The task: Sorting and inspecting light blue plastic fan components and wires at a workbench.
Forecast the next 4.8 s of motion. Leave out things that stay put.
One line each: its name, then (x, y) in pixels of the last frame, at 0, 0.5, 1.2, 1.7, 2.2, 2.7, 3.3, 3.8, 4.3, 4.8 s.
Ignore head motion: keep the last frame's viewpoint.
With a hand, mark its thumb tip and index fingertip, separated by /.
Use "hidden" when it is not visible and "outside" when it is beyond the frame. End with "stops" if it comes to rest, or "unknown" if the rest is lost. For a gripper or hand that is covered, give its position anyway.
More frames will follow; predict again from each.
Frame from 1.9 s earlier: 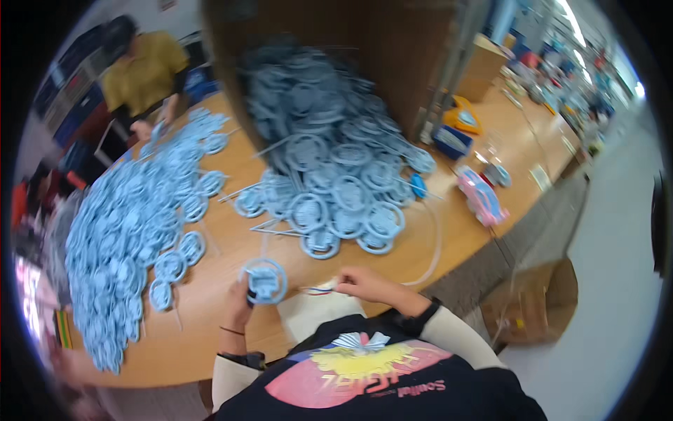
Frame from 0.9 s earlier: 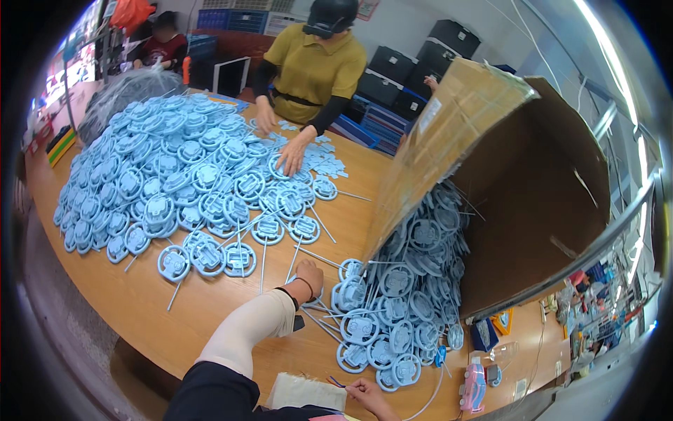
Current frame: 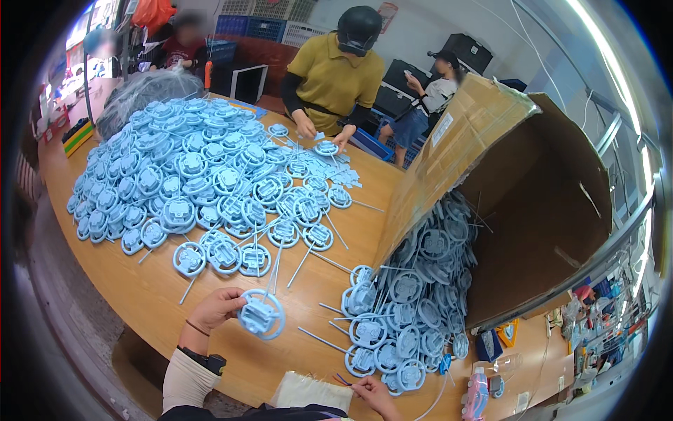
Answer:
light blue plastic wheel with antenna: (261, 315) (338, 353) (354, 367) (351, 370) (336, 374) (312, 219) hidden hidden hidden hidden
light blue plastic wheel with antenna: (368, 330) (368, 330) (368, 330) (368, 330) (368, 330) (368, 330) (365, 324) (315, 332) (353, 358) (362, 371)
white cable with red and blue leads: (427, 412) (423, 414) (428, 418) outside outside outside outside stops
left hand: (246, 300)/(252, 302) (324, 345)/(327, 345) (339, 355)/(342, 351) (331, 355)/(337, 355) (321, 355)/(329, 362) (276, 240)/(280, 239) (373, 340)/(373, 321) (302, 313)/(310, 317) (334, 347)/(338, 345) (346, 357)/(350, 355)
right hand: (353, 386)/(356, 388) (368, 380)/(374, 382) (369, 385)/(374, 385) (365, 388)/(370, 388) (345, 390)/(349, 390) (352, 400)/(355, 402) (357, 400)/(360, 402) (361, 397)/(363, 400) (372, 382)/(377, 384) (374, 386)/(379, 388)

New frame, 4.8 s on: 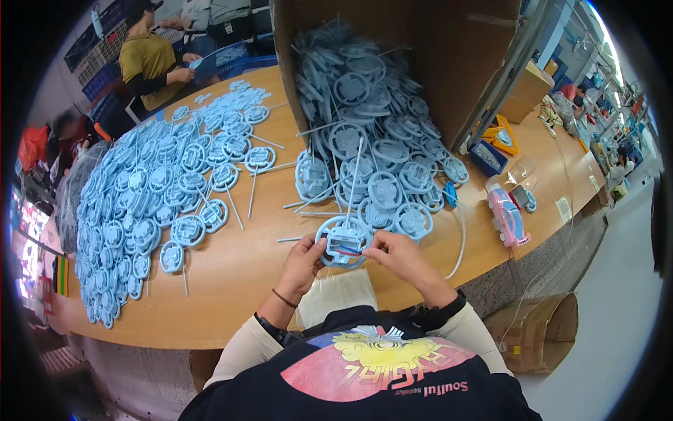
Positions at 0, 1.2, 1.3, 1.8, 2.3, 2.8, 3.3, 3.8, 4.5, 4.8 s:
light blue plastic wheel with antenna: (344, 242) (326, 262) (310, 260) (339, 253) (336, 254) (332, 256) (336, 253) (338, 249) (337, 245) (344, 252)
white cable with red and blue leads: (454, 270) (445, 284) (443, 284) (450, 273) (447, 278) (448, 275) (448, 274) (446, 276) (445, 277) (450, 281)
left hand: (324, 239)/(329, 235) (303, 252)/(320, 252) (293, 253)/(310, 251) (320, 247)/(338, 245) (312, 249)/(330, 245) (308, 250)/(325, 246) (314, 247)/(332, 243) (314, 245)/(334, 241) (315, 244)/(330, 239) (323, 250)/(334, 241)
right hand: (368, 252)/(377, 252) (353, 274)/(362, 274) (351, 276)/(361, 276) (359, 261)/(369, 263) (353, 265)/(363, 266) (349, 265)/(360, 266) (353, 263)/(366, 264) (355, 257)/(368, 259) (352, 259)/(364, 257) (352, 268)/(354, 248)

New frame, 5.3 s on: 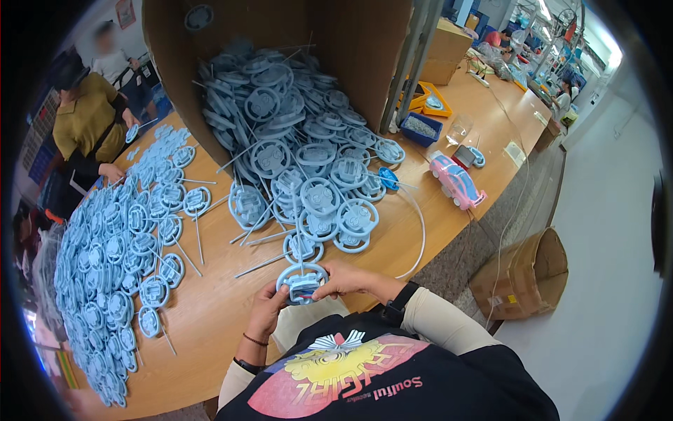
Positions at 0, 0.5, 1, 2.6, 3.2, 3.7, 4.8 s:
light blue plastic wheel with antenna: (303, 283) (304, 280) (298, 286) (307, 273) (308, 278) (277, 257) (296, 260)
white cable with red and blue leads: (413, 268) (413, 266) (423, 248) (417, 260) (417, 264) (423, 263) (417, 266)
left hand: (285, 286)/(289, 280) (285, 281)/(290, 278) (285, 285)/(292, 281) (287, 272)/(295, 267) (289, 275)/(296, 269) (276, 271)/(272, 259) (294, 268)/(281, 246)
right hand: (315, 298)/(310, 284) (314, 297)/(312, 285) (323, 295)/(316, 281) (319, 283)/(315, 256) (317, 292)/(317, 282) (323, 287)/(320, 261) (307, 272)/(304, 246)

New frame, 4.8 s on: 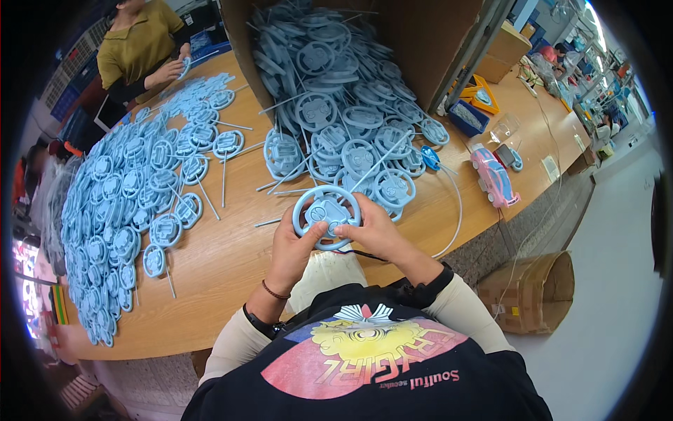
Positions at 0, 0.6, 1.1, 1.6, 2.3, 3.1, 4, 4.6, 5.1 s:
light blue plastic wheel with antenna: (327, 217) (326, 215) (326, 216) (331, 222) (458, 177) (538, 189) (533, 169) stops
left hand: (325, 225)/(314, 200) (332, 227)/(312, 199) (331, 227)/(312, 201) (324, 222)/(320, 208) (315, 236)/(311, 221) (322, 262)/(312, 236) (303, 258)/(293, 235) (317, 220)/(306, 203) (333, 161)/(322, 151)
right hand: (336, 232)/(338, 205) (339, 231)/(341, 203) (338, 229)/(340, 206) (339, 233)/(341, 212) (463, 189)/(464, 174) (536, 195)/(542, 191) (527, 183)/(533, 173) (410, 228)/(405, 220) (356, 255)/(352, 248)

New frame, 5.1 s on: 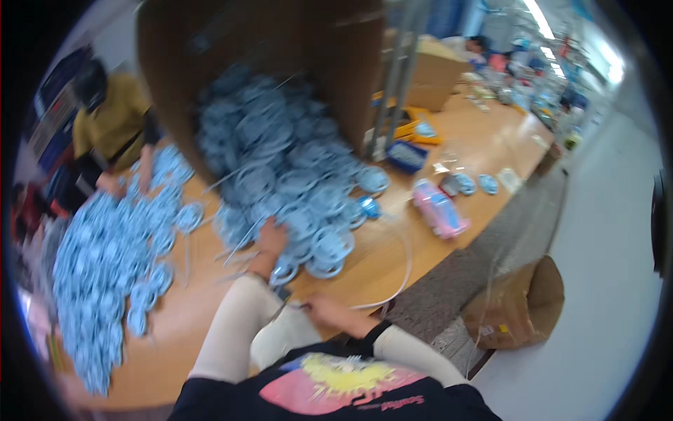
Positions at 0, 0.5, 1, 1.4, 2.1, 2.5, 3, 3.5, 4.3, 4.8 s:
light blue plastic wheel with antenna: (267, 217) (274, 287) (286, 296) (273, 284) (283, 284) (279, 287) (277, 296) (159, 266) hidden hidden
light blue plastic wheel with antenna: (233, 226) (233, 226) (233, 226) (233, 226) (233, 226) (233, 226) (233, 226) (233, 226) (252, 279) (277, 292)
white cable with red and blue leads: (393, 296) (385, 295) (386, 296) (390, 290) (393, 290) (385, 295) (381, 300) (397, 296) (380, 298) (383, 296)
left hand: (275, 228)/(265, 219) (275, 276)/(293, 276) (270, 286)/(281, 285) (256, 286)/(265, 275) (266, 283)/(270, 271) (261, 284)/(269, 278) (256, 288)/(275, 285) (150, 268)/(159, 259) (233, 277)/(240, 274) (259, 290)/(267, 283)
right hand: (305, 311)/(302, 305) (297, 281)/(296, 273) (301, 286)/(307, 279) (304, 296)/(305, 290) (302, 295)/(307, 291) (295, 297)/(300, 292) (292, 308)/(297, 301) (313, 311)/(318, 308) (294, 302)/(300, 295) (296, 301)/(306, 289)

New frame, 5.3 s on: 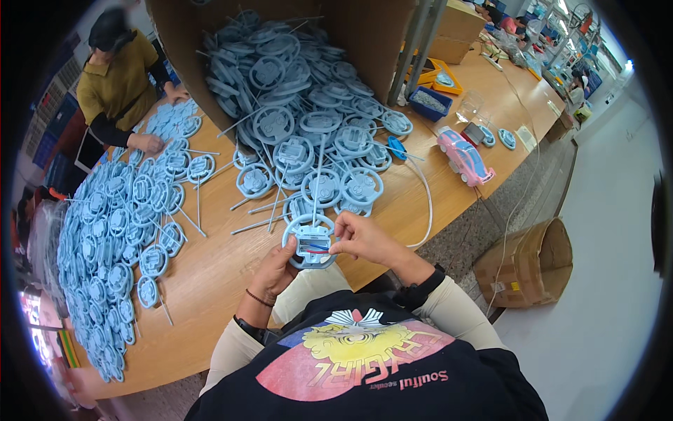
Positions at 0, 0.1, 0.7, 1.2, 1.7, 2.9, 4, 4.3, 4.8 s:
light blue plastic wheel with antenna: (311, 241) (308, 242) (152, 191) hidden hidden hidden hidden hidden hidden
light blue plastic wheel with antenna: (256, 180) (256, 180) (256, 180) (251, 184) (287, 214) (323, 204) hidden hidden hidden
white cable with red and blue leads: (425, 240) (423, 240) (425, 236) (422, 241) (407, 248) (412, 238) (412, 238) (412, 238) hidden
pink and blue toy car: (465, 157) (465, 157) (465, 157) (465, 157) (465, 157) (477, 196) (414, 395) (412, 392) hidden
left hand: (291, 236)/(308, 235) (288, 237)/(306, 235) (147, 204)/(162, 192) (256, 177)/(250, 167) (276, 208)/(266, 195) (316, 220)/(315, 201) (446, 227)/(455, 224) (467, 209)/(473, 204) (499, 156)/(504, 139)
right hand: (331, 250)/(340, 235) (328, 252)/(337, 237) (335, 269)/(333, 258) (340, 265)/(338, 257) (333, 258)/(332, 249) (475, 209)/(493, 205) (411, 389)/(408, 410) (401, 386)/(404, 408) (464, 347)/(473, 355)

